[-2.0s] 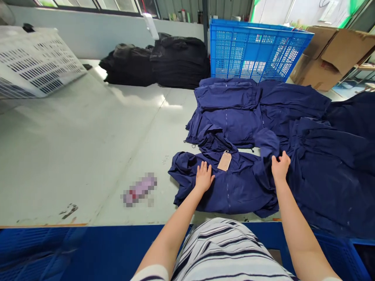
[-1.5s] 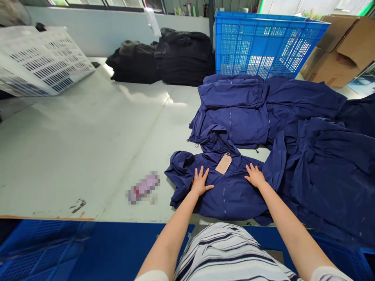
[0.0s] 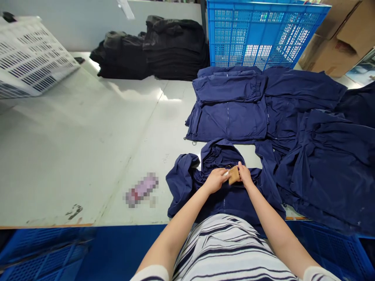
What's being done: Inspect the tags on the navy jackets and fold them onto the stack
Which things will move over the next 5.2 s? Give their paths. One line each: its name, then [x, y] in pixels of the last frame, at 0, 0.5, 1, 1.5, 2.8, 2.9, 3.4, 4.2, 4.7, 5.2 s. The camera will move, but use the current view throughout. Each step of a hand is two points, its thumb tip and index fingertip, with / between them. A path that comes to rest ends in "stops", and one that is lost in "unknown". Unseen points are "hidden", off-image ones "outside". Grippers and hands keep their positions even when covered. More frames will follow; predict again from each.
left hand: [224, 178]/[231, 175] [221, 173]/[224, 167] [224, 171]/[226, 171] [225, 186]/[228, 186] [229, 179]/[226, 178] [229, 180]/[226, 178] [231, 183]/[227, 181] [229, 175]/[227, 172] [226, 181]/[229, 181] [227, 177]/[230, 177]
right hand: [237, 165]/[234, 167] [242, 175]/[239, 167] [232, 172]/[227, 170] [231, 173]/[229, 170] [234, 180]/[234, 184] [233, 181]/[234, 185] [233, 181]/[234, 183] [235, 180]/[235, 174] [237, 178]/[227, 175] [236, 183]/[227, 176]

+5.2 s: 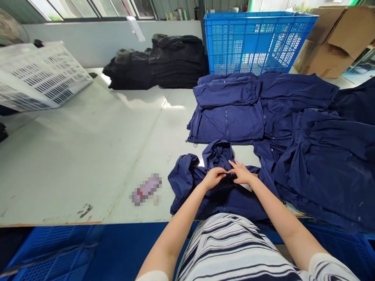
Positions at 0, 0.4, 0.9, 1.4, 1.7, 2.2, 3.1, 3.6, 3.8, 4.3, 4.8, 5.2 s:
navy hooded jacket with hang tag: [226, 194] [225, 190] [224, 190] [223, 188] [223, 178] [221, 169] [210, 170] [211, 172] [215, 172] [222, 169] [219, 171] [221, 167]
left hand: [225, 175]/[228, 174] [223, 165]/[220, 166] [205, 162]/[207, 151] [205, 164]/[203, 157] [201, 143]/[202, 139] [207, 163]/[211, 156] [175, 166]/[168, 157] [200, 179]/[198, 169] [208, 175]/[206, 165] [214, 179]/[212, 168] [216, 189]/[215, 181] [209, 166]/[209, 166]
right hand: [235, 181]/[226, 175] [236, 175]/[233, 163] [234, 164]/[237, 158] [233, 164]/[232, 153] [239, 134]/[236, 131] [225, 168]/[223, 162] [219, 178]/[222, 167] [232, 179]/[231, 172] [251, 171]/[250, 164] [279, 145]/[277, 141] [249, 182]/[247, 178] [250, 167]/[247, 165]

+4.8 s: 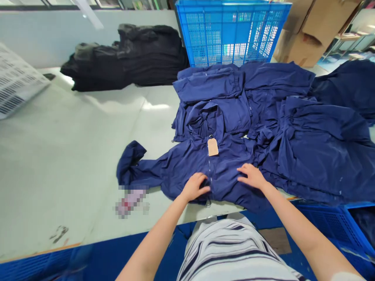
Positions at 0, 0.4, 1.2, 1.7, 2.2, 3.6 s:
navy hooded jacket with hang tag: [210, 168] [211, 164] [213, 161] [213, 177] stops
left hand: [208, 187]/[207, 178] [199, 164]/[198, 165] [188, 181]/[197, 175] [208, 174]/[203, 164] [211, 175]/[206, 167] [186, 164]/[193, 162]
right hand: [241, 175]/[238, 171] [240, 160]/[237, 159] [244, 169]/[243, 169] [235, 175]/[232, 163] [237, 174]/[234, 165] [229, 158]/[227, 152]

